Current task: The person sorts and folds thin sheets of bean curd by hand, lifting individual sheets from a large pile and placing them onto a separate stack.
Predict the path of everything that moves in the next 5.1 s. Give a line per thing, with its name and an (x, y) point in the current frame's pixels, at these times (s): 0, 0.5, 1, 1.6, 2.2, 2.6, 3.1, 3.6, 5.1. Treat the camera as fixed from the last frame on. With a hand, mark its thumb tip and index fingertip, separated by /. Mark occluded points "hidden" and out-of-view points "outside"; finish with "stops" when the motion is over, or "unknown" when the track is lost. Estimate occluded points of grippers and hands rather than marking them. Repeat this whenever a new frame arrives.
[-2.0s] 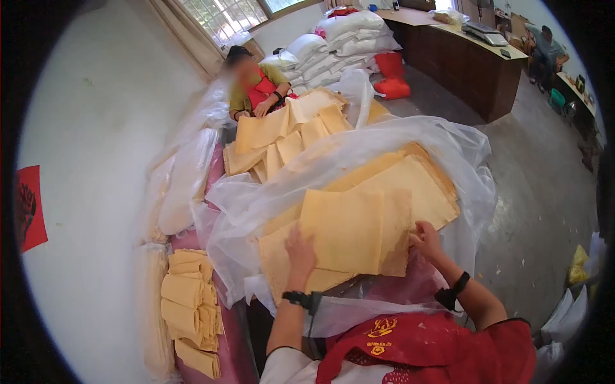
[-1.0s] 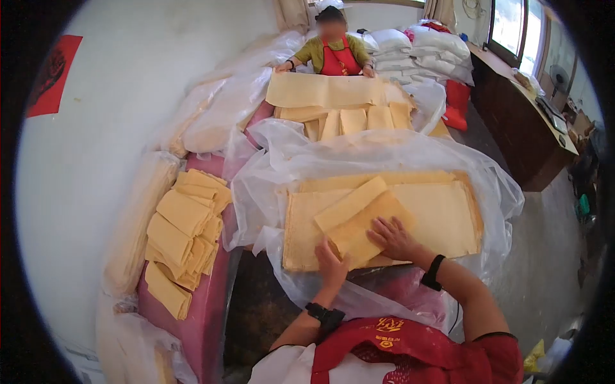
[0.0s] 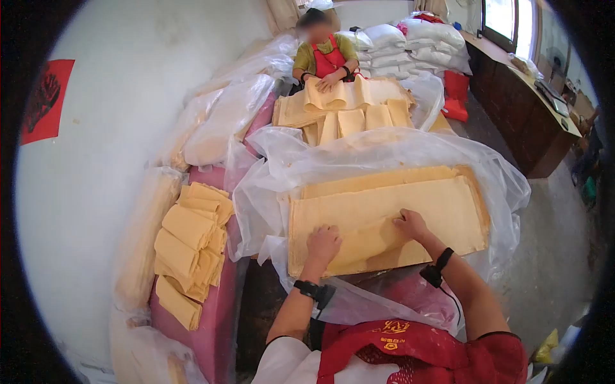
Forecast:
yellow bean curd sheet: (365, 243) (364, 243) (315, 239) (176, 253) stops
yellow bean curd sheet: (384, 206) (384, 206) (384, 206) (384, 206) (387, 225) (397, 223) (409, 211) (430, 218) (368, 223)
left hand: (344, 241)/(339, 241) (370, 253)/(364, 229) (280, 267)/(280, 256) (256, 276)/(251, 266) (310, 253)/(297, 250) (322, 249)/(311, 246) (353, 237)/(350, 227) (403, 229)/(405, 214) (388, 269)/(381, 251)
right hand: (395, 221)/(402, 218) (371, 256)/(369, 230) (383, 231)/(378, 212) (365, 267)/(359, 256) (364, 269)/(361, 257) (351, 275)/(355, 256) (419, 230)/(417, 227) (443, 243)/(437, 241) (407, 248)/(401, 251)

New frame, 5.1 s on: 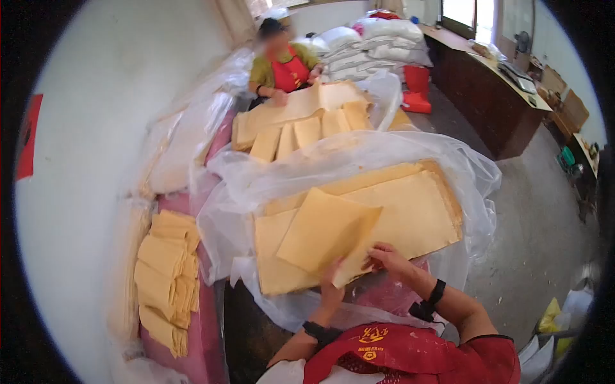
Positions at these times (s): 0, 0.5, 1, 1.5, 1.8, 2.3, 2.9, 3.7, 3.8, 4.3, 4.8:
yellow bean curd sheet: (332, 233) (317, 231) (336, 257) (337, 249) (332, 252) (149, 335) (155, 318) stops
yellow bean curd sheet: (404, 216) (404, 216) (404, 216) (404, 216) (404, 216) (404, 216) (404, 216) (348, 235) (348, 235) (353, 233) (354, 230)
left hand: (358, 276)/(348, 259) (303, 258)/(291, 252) (311, 275)/(307, 268) (347, 264)/(342, 241) (330, 270)/(320, 249) (163, 324)/(149, 315) (268, 281)/(258, 271) (264, 274)/(260, 271) (264, 273)/(260, 271) (266, 274)/(268, 275) (262, 250)/(265, 241)
right hand: (373, 253)/(368, 257) (343, 250)/(330, 236) (368, 248)/(371, 242) (357, 229)/(360, 218) (355, 264)/(348, 237) (346, 251)/(339, 240) (342, 276)/(335, 267) (340, 276)/(333, 268) (340, 276)/(334, 267) (341, 277)/(335, 268) (307, 274)/(312, 258)

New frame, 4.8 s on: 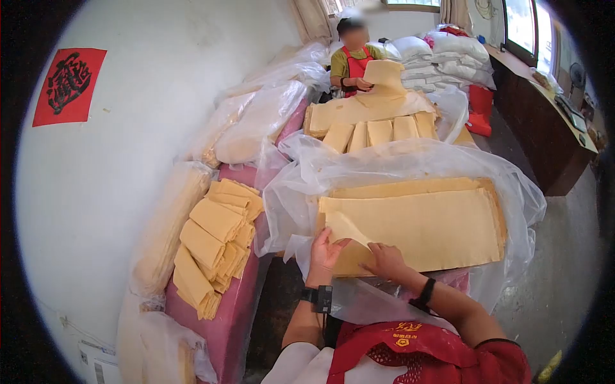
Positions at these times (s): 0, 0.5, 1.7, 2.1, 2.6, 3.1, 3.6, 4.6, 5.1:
yellow bean curd sheet: (413, 228) (418, 219) (461, 210) (478, 185) (461, 221) (434, 231) (397, 238) (394, 242) (409, 251)
left hand: (327, 229)/(331, 221) (349, 234)/(335, 221) (436, 229)/(435, 222) (415, 223)/(418, 218) (426, 226)/(427, 214) (382, 228)/(388, 215) (386, 276)/(396, 249) (367, 259)/(358, 254) (372, 265)/(368, 263)
right hand: (364, 260)/(371, 247) (432, 232)/(425, 231) (460, 236)/(464, 235) (480, 225)/(478, 210) (438, 281)/(434, 271) (477, 232)/(480, 216) (449, 250)/(445, 245) (403, 254)/(397, 245) (424, 257)/(426, 253)

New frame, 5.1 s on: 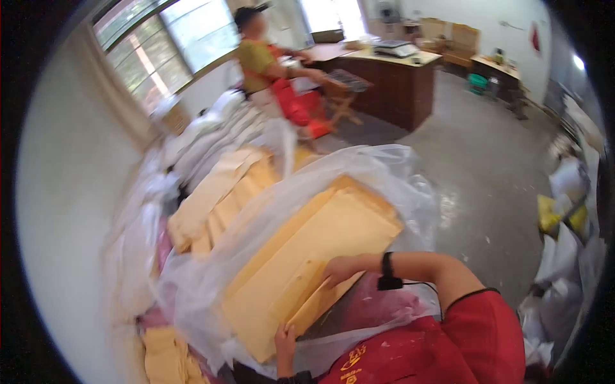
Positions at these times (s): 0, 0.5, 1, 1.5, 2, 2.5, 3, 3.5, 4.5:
yellow bean curd sheet: (309, 296) (303, 295) (306, 279) (301, 287) (238, 323) outside stops
yellow bean curd sheet: (317, 250) (317, 250) (317, 250) (317, 250) (317, 250) (317, 250) (317, 250) (276, 301) (285, 292)
left hand: (292, 327)/(290, 327) (283, 321)/(278, 316) (299, 298)/(291, 281) (301, 308)/(285, 292) (213, 351)/(209, 349) outside (252, 349)/(243, 345) (249, 348)/(246, 343) (253, 348)/(242, 347)
right hand: (328, 289)/(328, 283) (320, 263)/(326, 260) (319, 256)/(318, 252) (318, 297)/(303, 272) (283, 283)/(276, 278) (306, 312)/(292, 303) (312, 325)/(295, 318) (278, 347)/(273, 339) (260, 341)/(261, 338)

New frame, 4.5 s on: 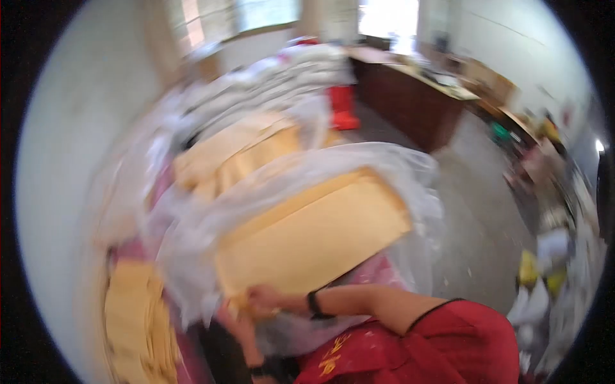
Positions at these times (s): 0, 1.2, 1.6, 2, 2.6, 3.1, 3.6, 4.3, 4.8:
yellow bean curd sheet: (312, 245) (339, 223) (337, 222) (330, 227) (346, 229) (352, 219) (346, 216) (317, 252) (301, 252)
left hand: (243, 305)/(229, 301) (271, 278)/(261, 258) (305, 262)/(295, 248) (311, 258)/(293, 248) (301, 250)/(295, 237) (303, 236)/(303, 227) (317, 235)/(317, 220) (268, 289)/(265, 272) (305, 294)/(295, 266)
right hand: (250, 300)/(249, 298) (349, 233)/(344, 238) (353, 246)/(350, 252) (355, 253)/(353, 260) (336, 235)/(338, 233) (339, 258)/(332, 248) (358, 248)/(354, 237) (365, 209)/(365, 202) (364, 259)/(367, 258)

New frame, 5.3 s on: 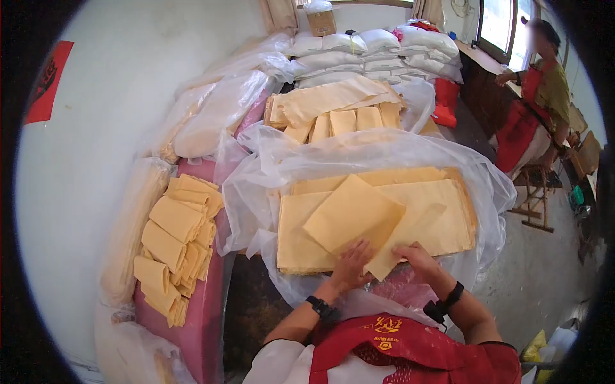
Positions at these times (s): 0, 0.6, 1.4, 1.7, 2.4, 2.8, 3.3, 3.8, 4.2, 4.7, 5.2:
yellow bean curd sheet: (357, 219) (347, 217) (362, 223) (362, 221) (366, 234) (362, 235) (289, 217) (176, 219) stops
yellow bean curd sheet: (428, 211) (428, 211) (428, 211) (428, 211) (428, 211) (428, 211) (428, 211) (428, 211) (374, 225) (361, 226) (350, 222)
left hand: (367, 271)/(371, 246) (339, 241)/(341, 239) (345, 252)/(332, 240) (347, 265)/(350, 246) (355, 231)/(351, 213) (366, 247)/(359, 222) (249, 246)/(248, 238) (256, 254)/(248, 248) (289, 255)/(282, 245) stops
right hand: (393, 248)/(387, 248) (367, 248)/(359, 229) (374, 257)/(369, 227) (378, 251)/(373, 230) (393, 223)/(397, 221) (373, 250)/(377, 224) (389, 226)/(390, 207) (356, 262)/(352, 249) (351, 262)/(348, 251) (296, 253)/(299, 252) (296, 250)/(297, 251)

